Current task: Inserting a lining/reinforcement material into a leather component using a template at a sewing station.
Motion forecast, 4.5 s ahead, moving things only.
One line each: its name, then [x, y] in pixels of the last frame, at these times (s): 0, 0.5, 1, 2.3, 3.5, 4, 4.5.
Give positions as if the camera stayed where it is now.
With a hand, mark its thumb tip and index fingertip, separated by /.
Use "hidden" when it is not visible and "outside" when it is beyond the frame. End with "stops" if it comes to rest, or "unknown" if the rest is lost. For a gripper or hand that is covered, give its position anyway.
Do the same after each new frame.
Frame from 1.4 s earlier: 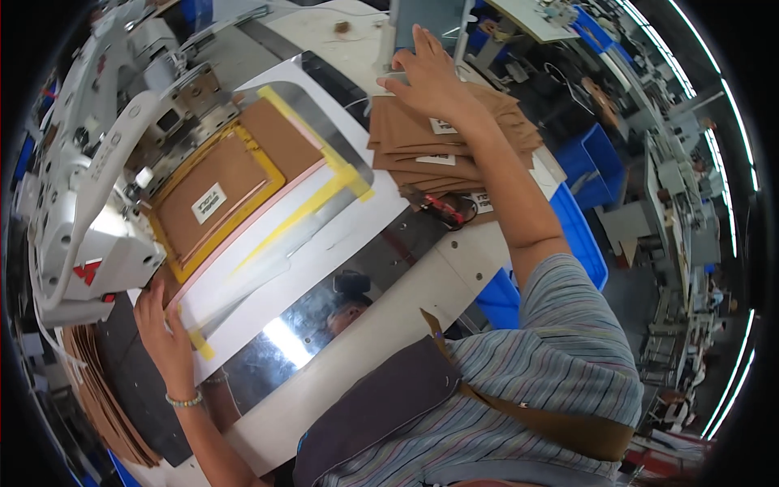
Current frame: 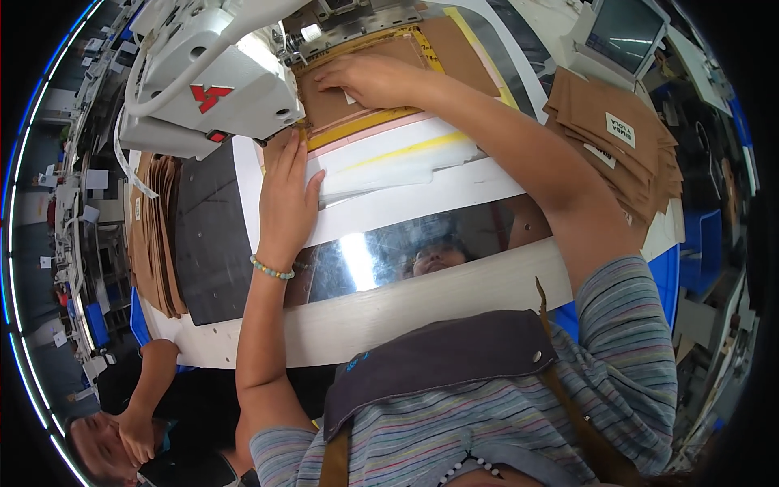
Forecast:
yellow template frame with brown leather panel: [363, 85] [363, 85] [364, 85] [381, 133] [380, 143] stops
left hand: [318, 172]/[302, 141] [319, 171]/[305, 142] [321, 172]/[307, 143] [335, 223]/[320, 197] [348, 174]/[342, 138] [358, 172]/[347, 136] [359, 170]/[346, 135]
right hand: [343, 89]/[323, 87] [344, 87]/[308, 87] [345, 84]/[310, 86] [356, 123]/[324, 125] [457, 133]/[433, 106] [459, 125]/[440, 107] [456, 117]/[432, 98]

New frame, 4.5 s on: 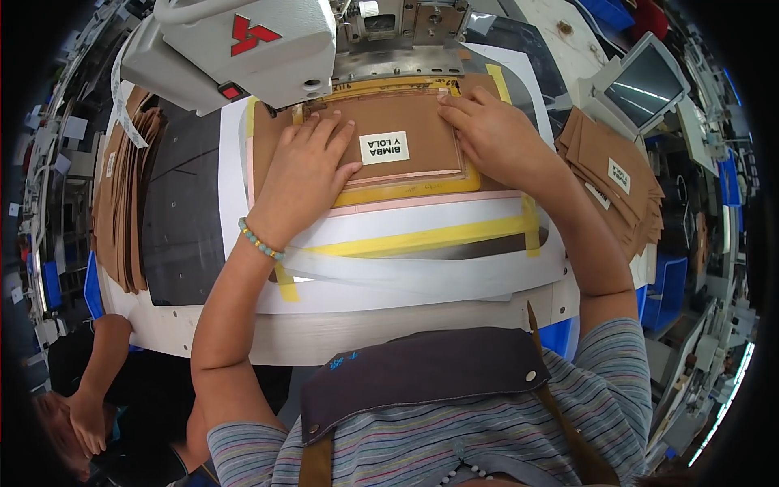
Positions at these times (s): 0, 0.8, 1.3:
yellow template frame with brown leather panel: [382, 141] [370, 142] [353, 146]
left hand: [356, 165]/[350, 125] [385, 165]/[386, 133] [384, 159]/[385, 127]
right hand: [466, 131]/[446, 107] [444, 136]/[427, 115] [428, 134]/[417, 121]

